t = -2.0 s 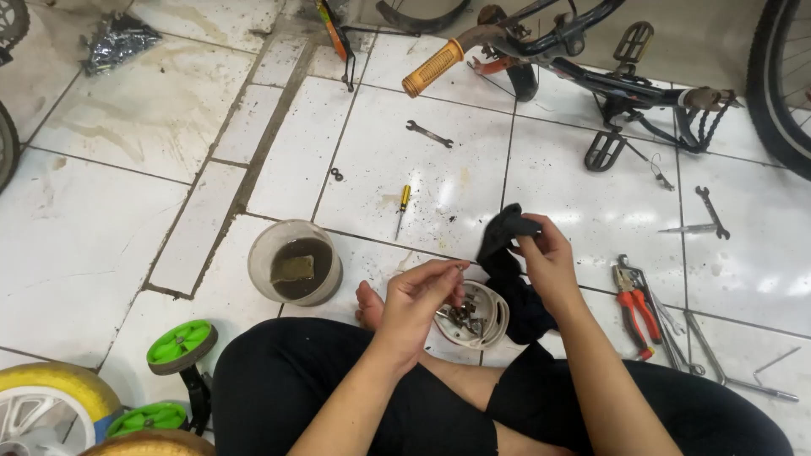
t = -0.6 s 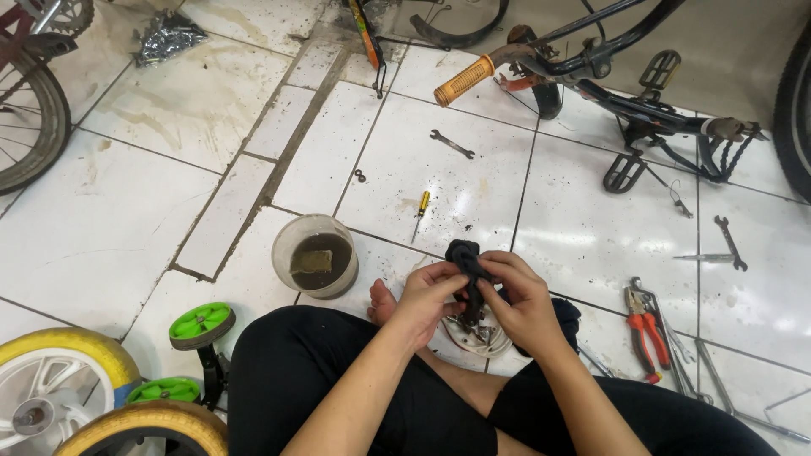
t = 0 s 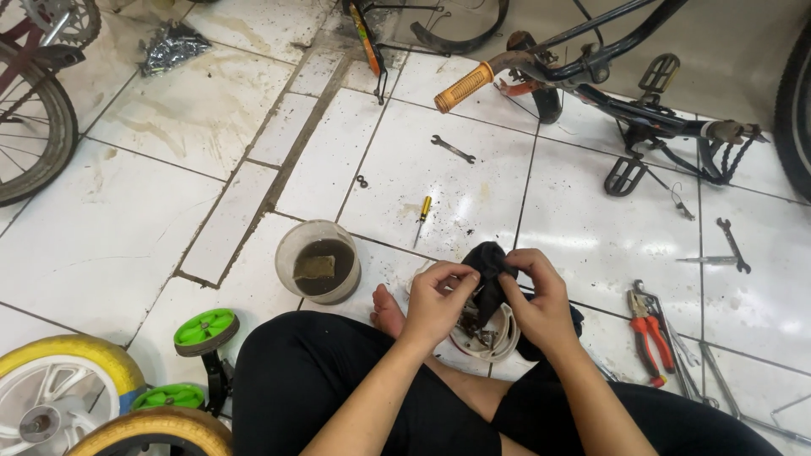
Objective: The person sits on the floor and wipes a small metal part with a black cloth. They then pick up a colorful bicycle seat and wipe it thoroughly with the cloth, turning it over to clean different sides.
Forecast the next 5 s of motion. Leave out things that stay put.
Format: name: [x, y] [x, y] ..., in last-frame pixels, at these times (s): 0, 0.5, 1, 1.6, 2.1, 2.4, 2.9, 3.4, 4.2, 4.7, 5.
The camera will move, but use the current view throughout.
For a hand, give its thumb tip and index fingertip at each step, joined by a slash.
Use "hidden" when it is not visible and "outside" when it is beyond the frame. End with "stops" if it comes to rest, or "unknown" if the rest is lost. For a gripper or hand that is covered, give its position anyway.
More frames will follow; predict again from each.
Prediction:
black cloth: [488, 272] [480, 282] [471, 275] [486, 288] [489, 302] [487, 305] [486, 300] [483, 288] [522, 256] [542, 242] [542, 242]
small metal part: [478, 275] [472, 277] [466, 275] [485, 266] [489, 268] [484, 271] [475, 268] [472, 263] [475, 266] [485, 275] [489, 304]
left hand: [475, 278]/[476, 275] [473, 279]/[478, 280] [470, 278]/[469, 274] [487, 275]/[486, 264] [486, 275]/[490, 269] [482, 274]/[481, 274] [476, 270]/[476, 270] [474, 266]/[474, 264] [475, 268]/[475, 265] [488, 278]/[489, 275] [458, 254]/[456, 246]
right hand: [502, 275]/[504, 264] [492, 278]/[487, 269] [485, 277]/[483, 271] [502, 267]/[491, 257] [493, 273]/[487, 267] [485, 276]/[483, 274] [489, 274]/[484, 271] [492, 272]/[495, 260] [527, 250]/[551, 216] [487, 284]/[484, 272] [499, 310]/[489, 300]

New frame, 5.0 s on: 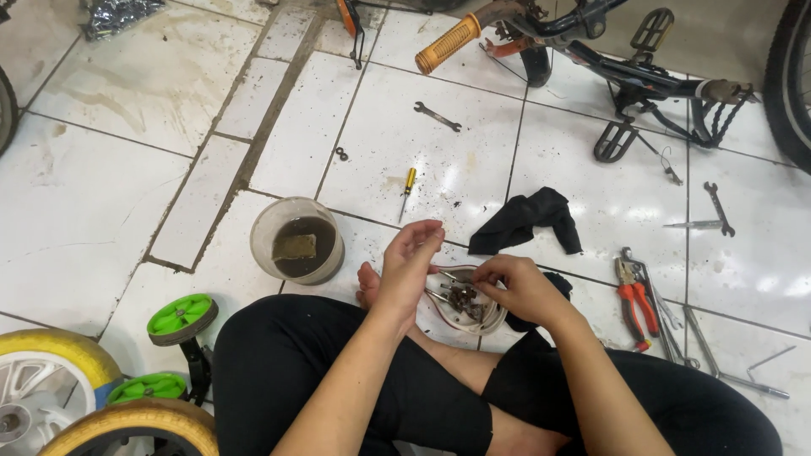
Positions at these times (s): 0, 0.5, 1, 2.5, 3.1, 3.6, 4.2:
pair of small dark metal nuts: [341, 153] [341, 153] [341, 153] [341, 153] [337, 151] [362, 173] [389, 243]
bicycle seat with white underside: [461, 299] [461, 299] [441, 283] [423, 303] stops
left hand: [443, 233]/[440, 224] [394, 212]/[396, 208] [251, 198]/[264, 192] [350, 211]/[362, 207] [407, 223]/[403, 216] [412, 227]/[406, 218] [378, 213]/[416, 207]
right hand: [486, 288]/[475, 279] [498, 278]/[490, 269] [502, 291]/[488, 264] [421, 190]/[400, 179] [356, 168]/[342, 161] [383, 187]/[369, 183] [412, 251]/[408, 235]

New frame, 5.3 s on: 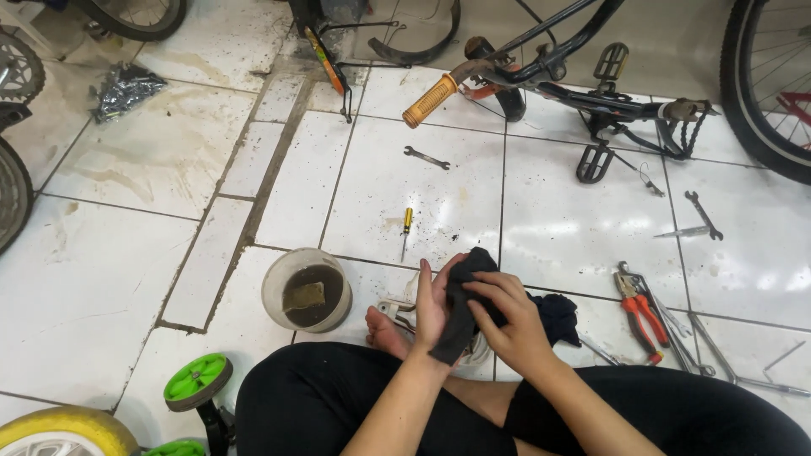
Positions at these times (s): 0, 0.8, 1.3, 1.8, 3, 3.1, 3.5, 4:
black cloth: [464, 299] [457, 301] [476, 310] [470, 305] [482, 297] [485, 291] [492, 287] [495, 284]
left hand: [419, 262]/[464, 251] [414, 259]/[445, 257] [441, 262]/[462, 259] [446, 263]/[448, 253] [466, 275]/[472, 278] [468, 273]/[478, 283] [473, 283]/[481, 292] [476, 278]/[480, 280]
right hand: [474, 300]/[464, 284] [471, 318]/[454, 279] [473, 321]/[467, 286] [461, 311]/[453, 289] [474, 294]/[466, 282] [476, 291]/[468, 280] [494, 287]/[486, 278] [500, 285]/[496, 271]

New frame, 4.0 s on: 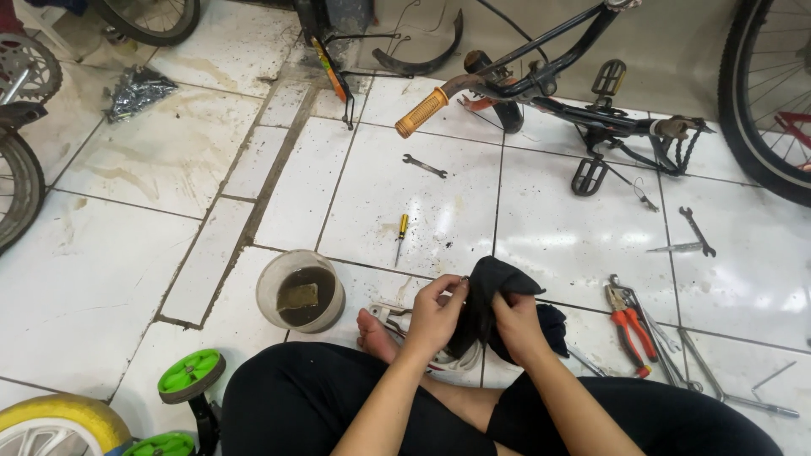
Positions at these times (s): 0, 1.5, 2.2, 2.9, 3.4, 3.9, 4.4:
left hand: [465, 286]/[470, 289] [472, 307]/[476, 311] [463, 294]/[476, 320] [450, 285]/[471, 289] [473, 293]/[472, 301] [464, 290]/[468, 270] [469, 278]/[470, 268]
right hand: [491, 295]/[488, 280] [480, 296]/[473, 292] [487, 294]/[480, 296] [477, 303]/[473, 308] [493, 292]/[488, 288] [465, 296]/[482, 273] [491, 287]/[485, 273]

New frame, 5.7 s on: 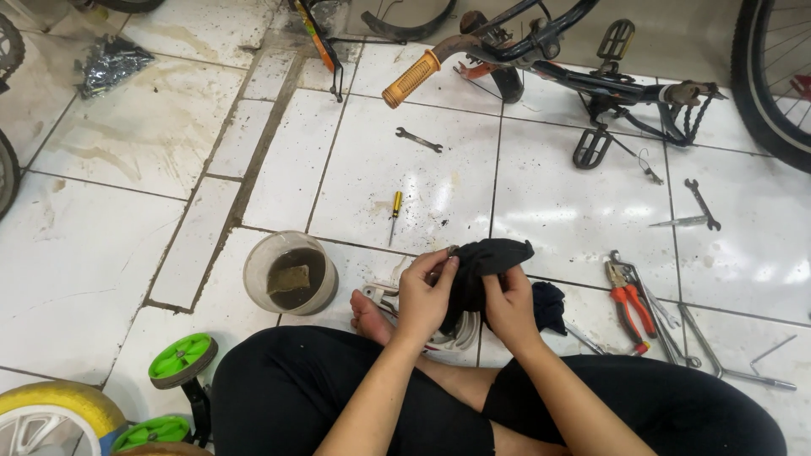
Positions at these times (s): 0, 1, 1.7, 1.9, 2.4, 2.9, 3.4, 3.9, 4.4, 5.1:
black cloth: [482, 266] [482, 263] [467, 285] [467, 278] [463, 273] [467, 281] [469, 279] [449, 269] [450, 270] [458, 274]
left hand: [454, 263]/[455, 251] [456, 272]/[460, 271] [450, 270]/[460, 264] [454, 275]/[463, 268] [458, 281]/[458, 274] [455, 277]/[459, 271] [450, 269]/[453, 265] [445, 268]/[449, 263] [452, 276]/[452, 276] [451, 273]/[454, 271]
right hand: [487, 270]/[481, 253] [477, 265]/[472, 257] [467, 272]/[458, 254] [474, 266]/[465, 263] [468, 263]/[474, 273] [464, 269]/[458, 256] [475, 259]/[467, 244] [459, 269]/[449, 257] [461, 274]/[452, 262] [466, 267]/[462, 256]

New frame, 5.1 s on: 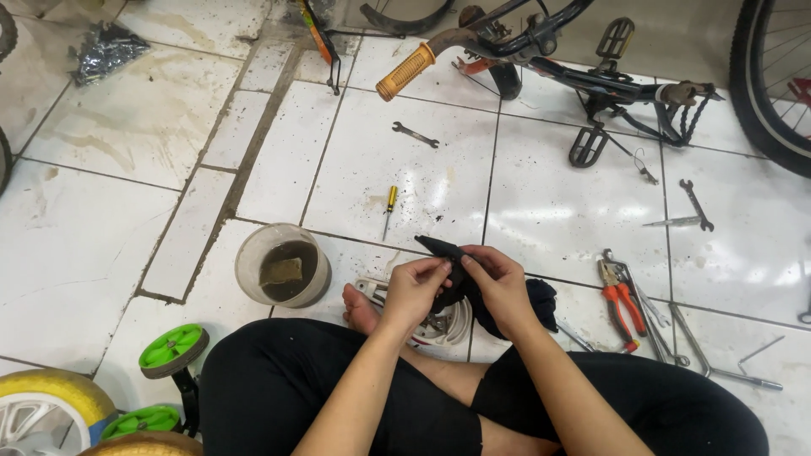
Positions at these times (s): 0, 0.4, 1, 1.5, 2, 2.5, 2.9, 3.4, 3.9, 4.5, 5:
black cloth: [455, 269] [455, 267] [464, 283] [463, 276] [468, 281] [516, 265] [451, 277] [451, 275] [446, 279] [497, 257] [497, 257]
pair of small dark metal nuts: hidden hidden [461, 258] [456, 263] [454, 259] [449, 278] [448, 265] hidden hidden hidden hidden
left hand: [449, 268]/[451, 265] [449, 270]/[451, 264] [457, 266]/[459, 259] [458, 269]/[454, 262] [451, 266]/[451, 258] [449, 288]/[447, 275] [449, 268]/[444, 262] [444, 271]/[438, 256] [445, 272]/[439, 264] [425, 310]/[415, 283] [275, 351]/[249, 324]
right hand: [463, 262]/[460, 251] [454, 268]/[456, 253] [476, 255]/[469, 250] [464, 264]/[465, 261] [483, 248]/[477, 250] [519, 246]/[516, 235] [453, 278]/[451, 263] [453, 273]/[454, 266] [458, 285]/[453, 274] [520, 288]/[523, 268] [465, 325]/[477, 306]

